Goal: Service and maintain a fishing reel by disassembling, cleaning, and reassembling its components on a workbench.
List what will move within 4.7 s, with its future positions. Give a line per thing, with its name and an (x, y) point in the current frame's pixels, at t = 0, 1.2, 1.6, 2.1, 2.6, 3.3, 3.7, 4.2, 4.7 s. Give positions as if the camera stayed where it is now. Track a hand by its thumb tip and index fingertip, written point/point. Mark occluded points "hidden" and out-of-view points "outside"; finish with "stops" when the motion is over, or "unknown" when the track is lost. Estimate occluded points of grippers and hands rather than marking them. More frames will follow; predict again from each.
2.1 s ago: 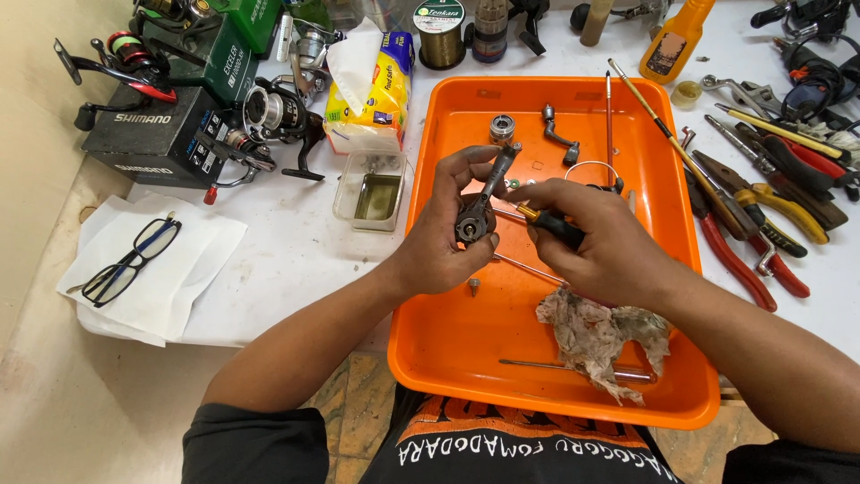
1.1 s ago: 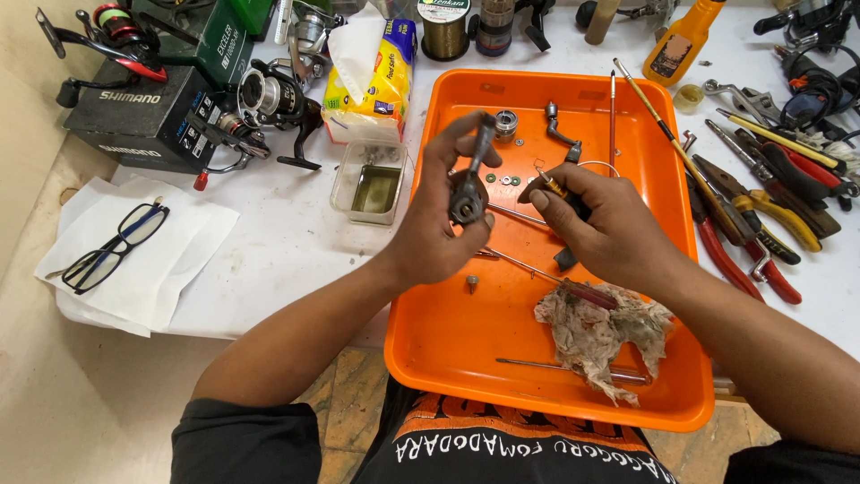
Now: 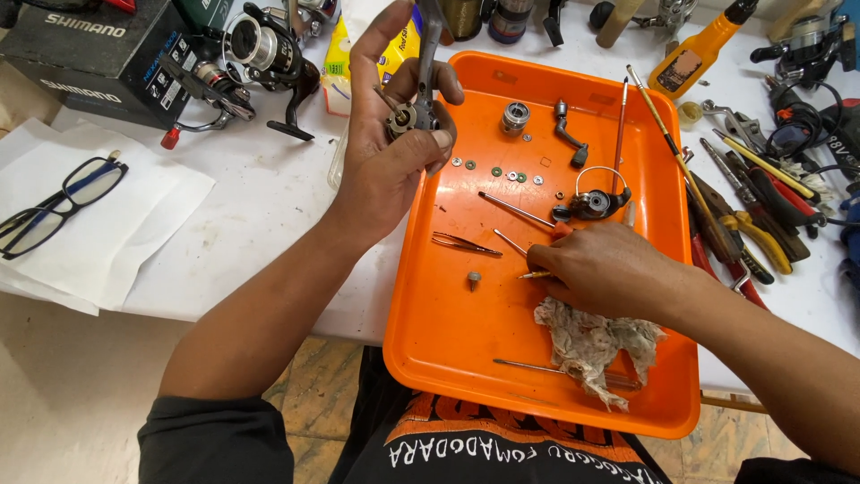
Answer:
grey fishing reel body: (415, 114) (417, 133) (413, 140) (416, 146) stops
black and orange screwdriver with gold collar: (551, 273) (483, 203) (467, 206) (461, 206) (470, 195) (467, 197) (466, 201) (465, 215) (466, 217)
metal tweezers: (465, 245) (465, 245) (465, 245) (465, 245) (465, 245) (465, 245) (465, 245) (465, 245) (467, 270)
left hand: (440, 137)/(409, 13) (430, 104)/(431, 38) (427, 105)/(428, 40) (431, 113)/(431, 50) (431, 112)/(430, 47) (431, 113)/(430, 49) (433, 115)/(432, 48) stops
right hand: (546, 281)/(548, 270) (461, 221)/(466, 200) (451, 209)/(452, 196) (468, 212)/(444, 202) (467, 201)/(460, 192) (456, 205)/(453, 201) (455, 210)/(444, 203) (450, 228)/(442, 215) (454, 229)/(435, 215)

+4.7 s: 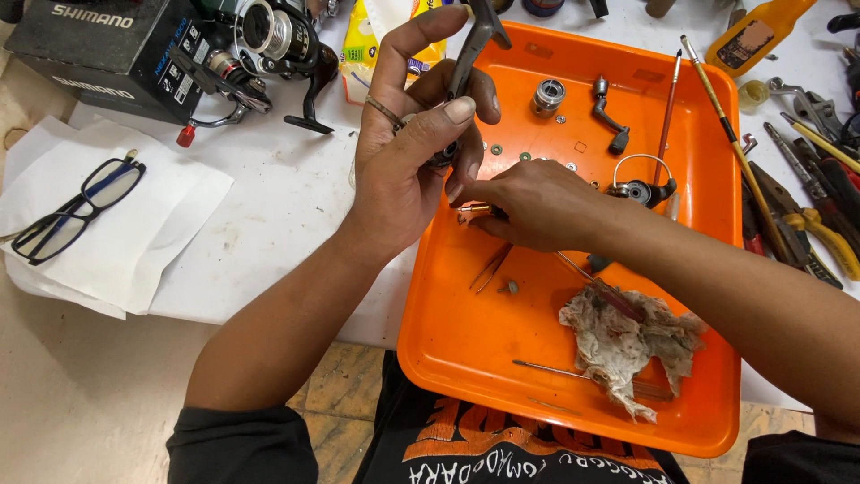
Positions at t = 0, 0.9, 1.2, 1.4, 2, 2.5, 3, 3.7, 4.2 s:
grey fishing reel body: (445, 142) (448, 152) (454, 153) (457, 156) (486, 158) (491, 174) (495, 180) (520, 177) (522, 175)
black and orange screwdriver with gold collar: (492, 208) (452, 343) (464, 316) (462, 318) (522, 257) (598, 229) (593, 226) (576, 228) (580, 234)
metal tweezers: (492, 266) (481, 247) stops
left hand: (463, 103)/(464, 23) (467, 110)/(472, 62) (474, 112)/(483, 67) (481, 116)/(474, 40) (484, 113)/(527, 58) (475, 97)/(539, 79) (473, 104)/(548, 94) (527, 148)/(539, 81) (534, 167)/(537, 87)
right hand: (479, 221)/(457, 206) (454, 334)/(441, 338) (464, 316)/(459, 316) (463, 321)/(470, 312) (518, 269)/(482, 232) (579, 246)/(567, 193) (585, 246)/(582, 202) (568, 242)/(560, 211) (559, 245)/(560, 213)

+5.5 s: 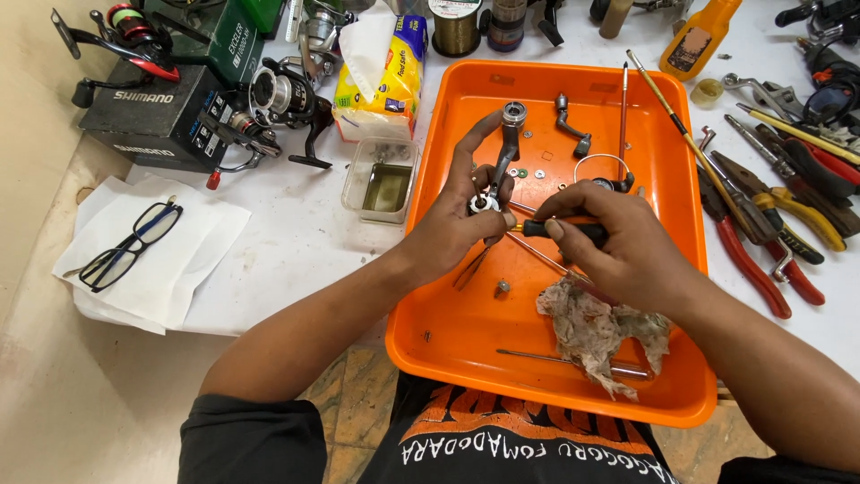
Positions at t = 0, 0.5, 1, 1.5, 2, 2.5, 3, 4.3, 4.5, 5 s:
black and orange screwdriver with gold collar: (559, 230) (547, 235) (533, 236) (542, 238) (540, 240) (544, 231) (542, 240) stops
left hand: (510, 216)/(503, 116) (510, 215)/(532, 177) (510, 214)/(524, 184) (514, 219)/(529, 193) (516, 220)/(528, 192) (516, 209)/(523, 184) stops
right hand: (551, 225)/(543, 218) (538, 242)/(530, 222) (532, 243)/(522, 237) (565, 218)/(542, 196) (573, 224)/(550, 195) (560, 225)/(536, 189) (558, 237)/(540, 197) (533, 258)/(519, 218) (550, 240)/(530, 203) (558, 240)/(537, 202)

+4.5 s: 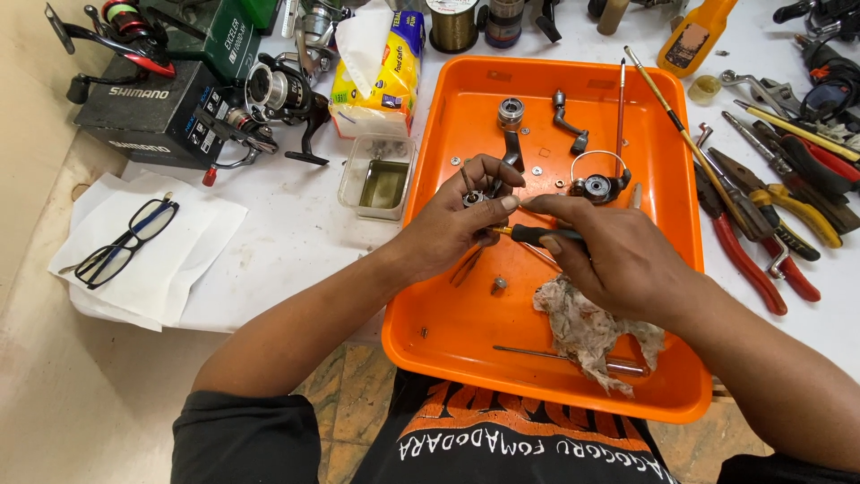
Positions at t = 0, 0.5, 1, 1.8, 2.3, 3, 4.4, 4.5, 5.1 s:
left hand: (514, 200)/(519, 176) (515, 202)/(520, 178) (514, 200)/(517, 177) (514, 199)/(519, 175) (515, 201)/(519, 177) (515, 204)/(519, 179) (512, 199)/(517, 177) (515, 201)/(519, 177) (487, 235)/(521, 169)
right hand: (553, 237)/(533, 200) (561, 237)/(540, 199) (559, 234)/(536, 198) (528, 244)/(521, 192) (539, 245)/(524, 197) (537, 254)/(530, 207) (537, 243)/(522, 204) (547, 237)/(523, 200) (538, 243)/(530, 222)

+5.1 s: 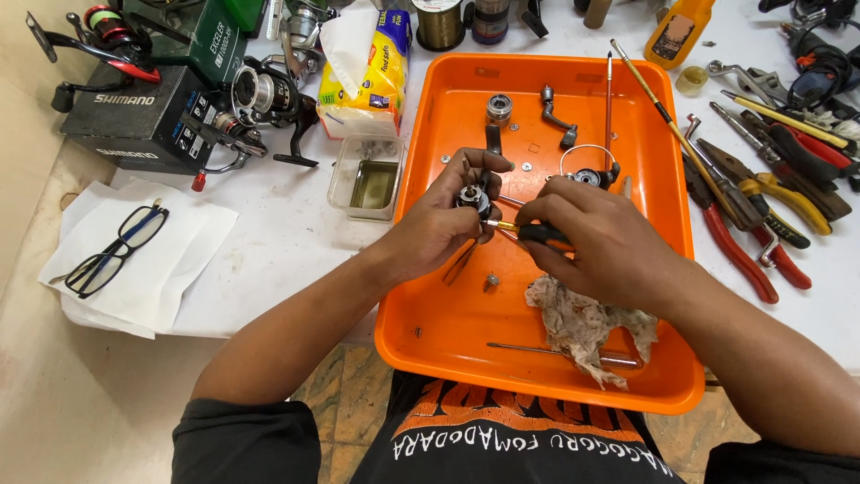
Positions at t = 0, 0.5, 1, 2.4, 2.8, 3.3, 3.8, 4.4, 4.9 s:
grey fishing reel body: (474, 200) (480, 206) (483, 206) (489, 201) (491, 204) (493, 209) stops
black and orange screwdriver with gold collar: (540, 234) (536, 229) (531, 223) (554, 228) (555, 229) (552, 236) (557, 231) stops
left hand: (476, 231)/(508, 164) (484, 237)/(510, 166) (482, 243)/(503, 157) (488, 226)/(502, 138) (488, 231)/(506, 142) (492, 235)/(511, 148) stops
right hand: (527, 237)/(519, 216) (523, 238)/(501, 224) (520, 243)/(507, 236) (534, 230)/(529, 218) (534, 230)/(529, 222) (532, 231)/(523, 223) (534, 223)/(521, 221) (537, 222)/(521, 223) (531, 228)/(513, 228)

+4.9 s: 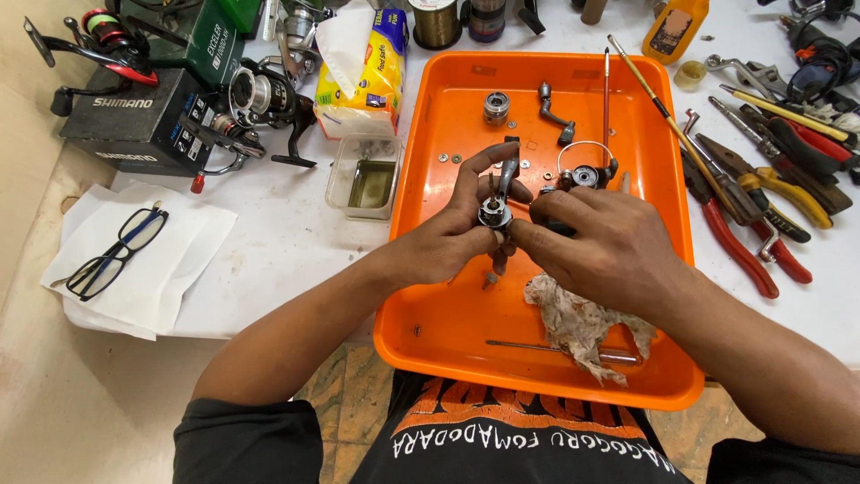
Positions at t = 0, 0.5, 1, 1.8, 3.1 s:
grey fishing reel body: (496, 212) (498, 215) (498, 216) (466, 176) (467, 207)
left hand: (495, 236)/(512, 147) (496, 239)/(512, 154) (493, 244)/(514, 150) (472, 200)/(466, 115) (453, 168)/(500, 133)
right hand: (528, 227)/(510, 227) (525, 232)/(513, 235) (520, 232)/(506, 237) (518, 237)/(511, 243) (506, 256)/(539, 228)

